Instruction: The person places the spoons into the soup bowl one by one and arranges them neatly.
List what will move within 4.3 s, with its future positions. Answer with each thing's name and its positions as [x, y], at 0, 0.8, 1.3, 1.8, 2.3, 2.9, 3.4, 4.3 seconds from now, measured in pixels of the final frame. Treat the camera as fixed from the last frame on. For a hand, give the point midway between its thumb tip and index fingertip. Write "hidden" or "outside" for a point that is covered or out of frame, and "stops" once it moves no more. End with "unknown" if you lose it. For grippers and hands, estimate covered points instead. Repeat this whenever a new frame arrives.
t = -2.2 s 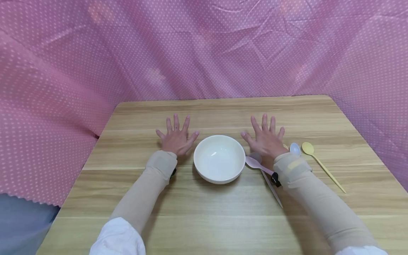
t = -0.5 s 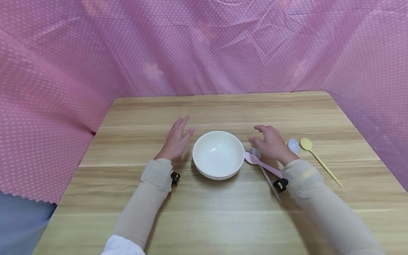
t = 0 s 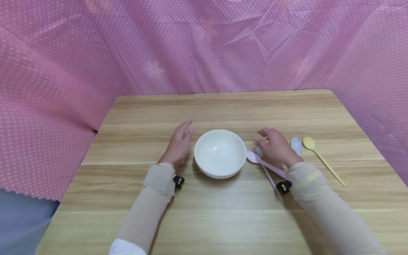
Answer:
left hand: [189, 123] [192, 131] [193, 136] [195, 139] [196, 142] stops
right hand: [254, 136] [255, 142] [258, 145] [259, 147] [259, 150] [266, 156] [273, 163] [276, 172]

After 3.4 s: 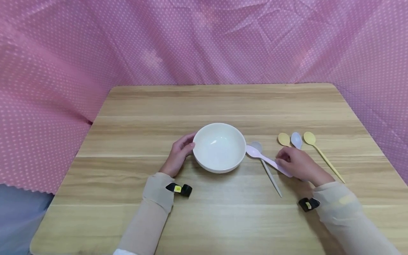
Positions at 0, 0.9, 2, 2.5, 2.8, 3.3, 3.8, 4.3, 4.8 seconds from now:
pink plastic spoon: [268, 160] [268, 160] [268, 160] [268, 160] [268, 158] [268, 155] [270, 151] [273, 144] [272, 142]
right hand: [273, 159] [276, 169] [276, 169] [277, 167] [276, 164] [276, 160] [278, 155] [283, 149] [282, 146]

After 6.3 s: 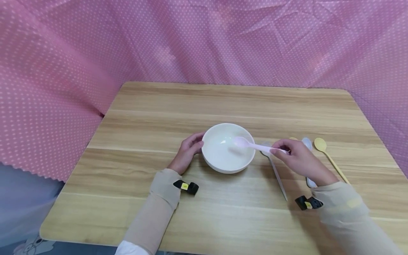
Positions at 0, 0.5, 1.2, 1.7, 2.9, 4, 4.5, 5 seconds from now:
pink plastic spoon: [260, 147] [252, 147] [242, 146] [239, 147] stops
right hand: [267, 151] [259, 149] [249, 147] [247, 147] [243, 143] [265, 144] [267, 153] [269, 157]

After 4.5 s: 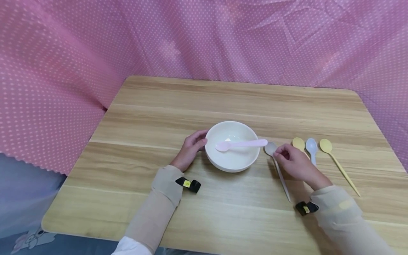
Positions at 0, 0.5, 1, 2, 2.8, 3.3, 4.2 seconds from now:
gray long-handled spoon: [279, 171] [279, 171] [279, 171] [279, 170] [278, 168] [278, 166] [283, 150]
right hand: [272, 153] [274, 157] [274, 164] [275, 170] [275, 169] [276, 168] [280, 152]

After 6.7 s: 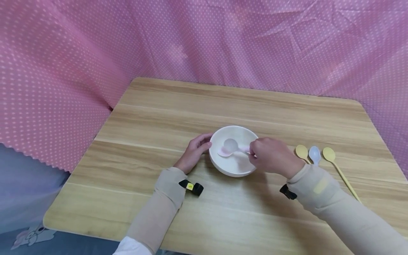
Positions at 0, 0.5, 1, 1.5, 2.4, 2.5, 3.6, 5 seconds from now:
light blue plastic spoon: [316, 163] [316, 163] [316, 163] [316, 163] [316, 163] [316, 163] [316, 163] [320, 173]
right hand: [250, 158] [246, 159] [244, 160] [243, 160] [263, 152] [266, 152] [305, 175] [313, 181]

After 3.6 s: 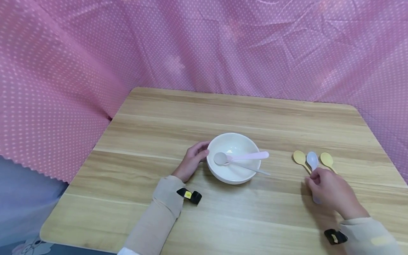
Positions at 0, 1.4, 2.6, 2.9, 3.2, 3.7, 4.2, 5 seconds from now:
light blue plastic spoon: [314, 174] [315, 176] [294, 159] [286, 158] [280, 156] [261, 153] [247, 155] [239, 159]
right hand: [303, 180] [311, 186] [297, 171] [288, 169] [283, 166] [268, 162] [257, 163] [248, 164]

